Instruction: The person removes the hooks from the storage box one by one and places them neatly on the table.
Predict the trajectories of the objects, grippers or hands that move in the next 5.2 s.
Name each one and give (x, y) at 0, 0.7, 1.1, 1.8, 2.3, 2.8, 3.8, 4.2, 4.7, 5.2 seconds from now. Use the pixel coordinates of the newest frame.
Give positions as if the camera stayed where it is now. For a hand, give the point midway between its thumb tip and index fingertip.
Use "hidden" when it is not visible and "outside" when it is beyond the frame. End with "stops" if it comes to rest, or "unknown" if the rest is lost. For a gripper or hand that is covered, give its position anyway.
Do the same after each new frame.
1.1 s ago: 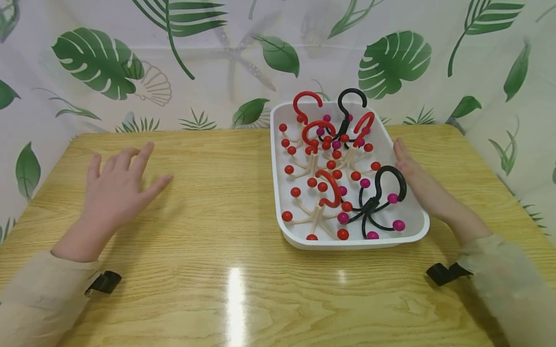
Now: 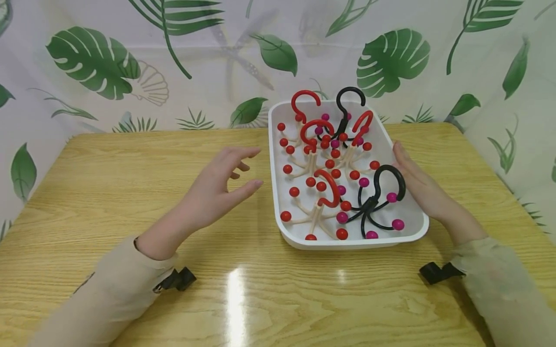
red and beige multi-prong hook: (318, 209) (318, 209) (318, 209) (318, 210) (322, 200) (309, 190) (232, 156) (215, 152) (200, 146) (193, 138)
left hand: (271, 167) (321, 171) (334, 177) (338, 182) (343, 171) (329, 156) (246, 118) (227, 116) (211, 114) (201, 109)

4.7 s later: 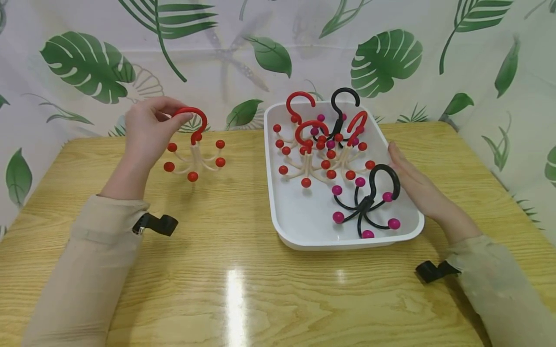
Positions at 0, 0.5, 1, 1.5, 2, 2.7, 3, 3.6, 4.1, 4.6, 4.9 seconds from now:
red and beige multi-prong hook: (195, 148) (188, 140) stops
left hand: (206, 116) (196, 112) (194, 111) (193, 114) (190, 98) (254, 108) (280, 119) (305, 134) (308, 136) stops

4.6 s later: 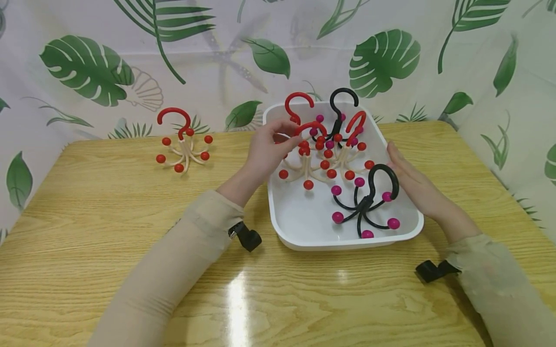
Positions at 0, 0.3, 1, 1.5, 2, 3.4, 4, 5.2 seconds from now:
red and beige multi-prong hook: (306, 160) (306, 160) (302, 150) (280, 135) (252, 126) (228, 141) (229, 144) (229, 146)
left hand: (307, 137) (311, 136) (308, 118) (283, 102) (253, 91) (230, 115) (231, 120) (232, 109)

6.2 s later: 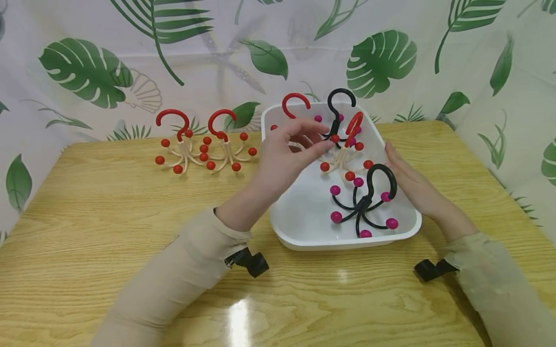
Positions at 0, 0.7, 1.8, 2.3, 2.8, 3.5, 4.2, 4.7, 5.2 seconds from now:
black hook with pink ball tips: (364, 202) (364, 202) (363, 202) (360, 191) (333, 174) (269, 169) (207, 167) (182, 171) (173, 173)
left hand: (332, 140) (375, 166) (373, 174) (370, 154) (344, 131) (276, 125) (210, 128) (184, 136) (175, 140)

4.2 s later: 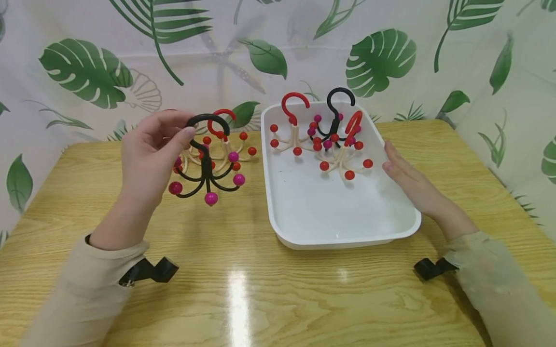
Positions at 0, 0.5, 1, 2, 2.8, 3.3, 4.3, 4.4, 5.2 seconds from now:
black hook with pink ball tips: (206, 166) (181, 170) (173, 173) (175, 178) stops
left hand: (210, 128) (183, 135) (175, 140) (173, 153) (173, 143) (207, 133) (316, 137) (322, 137) (355, 131)

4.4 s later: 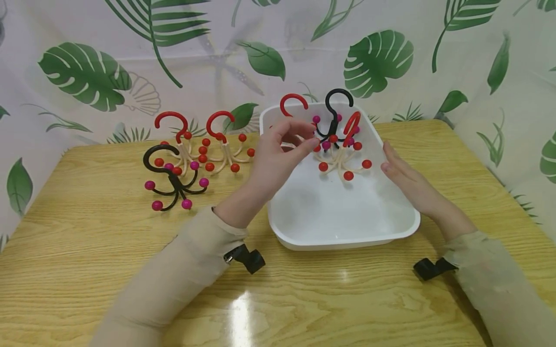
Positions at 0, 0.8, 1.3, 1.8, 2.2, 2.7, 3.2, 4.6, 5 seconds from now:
red and beige multi-prong hook: (342, 152) (342, 152) (342, 152) (343, 152) (345, 159) (347, 170) (344, 164) (237, 171) (224, 174)
left hand: (321, 138) (353, 132) (361, 138) (362, 137) (360, 137) (364, 139) (362, 127) (253, 129) (240, 135)

